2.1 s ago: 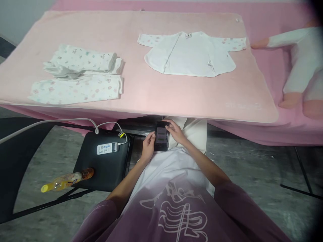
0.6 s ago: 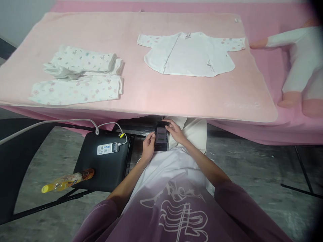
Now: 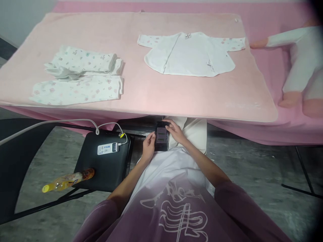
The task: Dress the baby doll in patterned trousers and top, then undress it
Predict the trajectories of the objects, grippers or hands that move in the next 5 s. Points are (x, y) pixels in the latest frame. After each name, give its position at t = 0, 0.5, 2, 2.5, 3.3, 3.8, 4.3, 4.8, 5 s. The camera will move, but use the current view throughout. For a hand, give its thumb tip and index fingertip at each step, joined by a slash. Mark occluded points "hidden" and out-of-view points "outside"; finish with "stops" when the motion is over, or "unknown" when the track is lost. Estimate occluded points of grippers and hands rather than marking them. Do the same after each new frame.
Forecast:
left hand: (155, 134)/(157, 132) (155, 134)/(157, 132) (155, 134)/(157, 132) (155, 134)/(157, 132) (155, 133)/(157, 132) (158, 129)/(160, 129) (165, 120)/(165, 127) (167, 120)/(166, 125) (168, 120)/(167, 124)
right hand: (165, 126)/(162, 121) (165, 126)/(163, 121) (165, 126)/(162, 121) (165, 126)/(162, 121) (166, 125)/(163, 121) (174, 119)/(172, 121) (173, 131)/(177, 119) (172, 141)/(178, 119) (172, 141)/(179, 117)

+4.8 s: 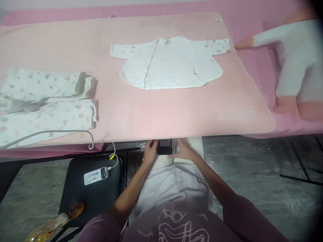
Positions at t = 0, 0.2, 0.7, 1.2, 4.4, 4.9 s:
baby doll with white cloth body: (302, 46) (302, 46) (302, 46) (302, 46) (292, 45) (256, 33)
left hand: (158, 137)/(159, 141) (159, 137)/(160, 141) (156, 140)/(157, 137) (160, 139)/(161, 139) (254, 52)/(249, 47) unknown
right hand: (167, 159)/(171, 132) (167, 159)/(171, 131) (191, 156)/(190, 144) (202, 156)/(202, 146) unknown

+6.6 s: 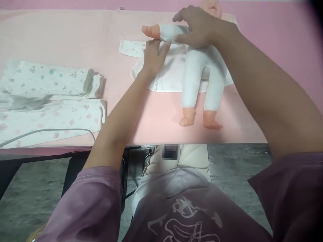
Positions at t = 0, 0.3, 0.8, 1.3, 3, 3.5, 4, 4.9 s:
baby doll with white cloth body: (206, 50) (203, 52) (203, 51) (203, 50) (203, 53) (204, 52) (197, 48) (187, 51)
white patterned baby top: (177, 69) (176, 70) (176, 69) (175, 69) (176, 68) (175, 69) (184, 63) (187, 61)
left hand: (175, 43)/(170, 42) (177, 60)/(172, 41) (167, 58)/(160, 54) (163, 54)/(158, 55) (146, 29)/(148, 41) (164, 41)/(157, 37) (164, 34)/(158, 37) (168, 21)/(160, 16)
right hand: (177, 42)/(175, 21) (170, 46)/(171, 28) (175, 42)/(172, 27) (172, 42)/(176, 35) (164, 51)/(173, 41) (232, 43)/(228, 25) (221, 42)/(219, 29) (200, 67)/(204, 64)

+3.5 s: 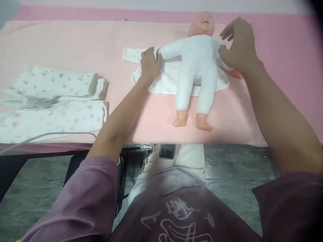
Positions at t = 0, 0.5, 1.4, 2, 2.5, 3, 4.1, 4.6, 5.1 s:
baby doll with white cloth body: (199, 59) (192, 56) (183, 58) (178, 57) (176, 56) (174, 57) (181, 60) stops
white patterned baby top: (173, 74) (179, 69) (181, 68) (180, 69) (179, 68) (184, 66) (182, 64) (179, 65) (179, 66)
left hand: (163, 49)/(157, 45) (162, 43)/(158, 45) (166, 32)/(159, 28) (215, 53)/(211, 42) (208, 57)/(204, 49) (211, 54)/(207, 41) (190, 38)/(198, 35) (148, 72)/(132, 71) (141, 54)/(132, 70)
right hand: (224, 51)/(220, 36) (214, 51)/(213, 39) (196, 72)/(199, 70) (197, 69)/(206, 67) (203, 60)/(207, 65) (219, 39)/(216, 56) (209, 52)/(214, 62) (210, 77)/(217, 76) (219, 68)/(228, 71)

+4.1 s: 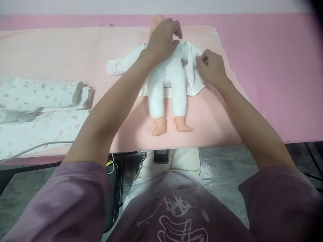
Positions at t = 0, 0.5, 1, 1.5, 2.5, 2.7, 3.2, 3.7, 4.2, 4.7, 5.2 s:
white patterned baby top: (169, 69) (165, 70) (164, 71) (166, 68) (164, 64) (164, 64) (165, 65) (164, 66) (163, 66) (165, 68) (166, 69)
left hand: (174, 43)/(181, 40) (135, 78)/(119, 77) (125, 61)/(118, 77) unknown
right hand: (194, 56)/(200, 65) (198, 80)/(204, 78) (204, 71)/(213, 74) (202, 67)/(208, 72) (177, 85)/(178, 70) (185, 84)/(185, 71) (187, 82)/(189, 73) (183, 89)/(181, 82) (165, 67)/(173, 69) unknown

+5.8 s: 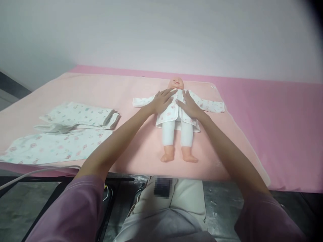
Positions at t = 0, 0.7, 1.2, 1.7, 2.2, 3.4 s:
left hand: (174, 97)/(178, 91) (176, 95)/(176, 88) (174, 97)/(175, 90) (172, 120)/(169, 121) (137, 106)/(135, 104) (169, 87)/(161, 91)
right hand: (175, 99)/(180, 89) (179, 89)/(180, 96) (180, 91)/(179, 86) (180, 125)/(185, 124) (218, 116)/(221, 113) (190, 90)/(194, 92)

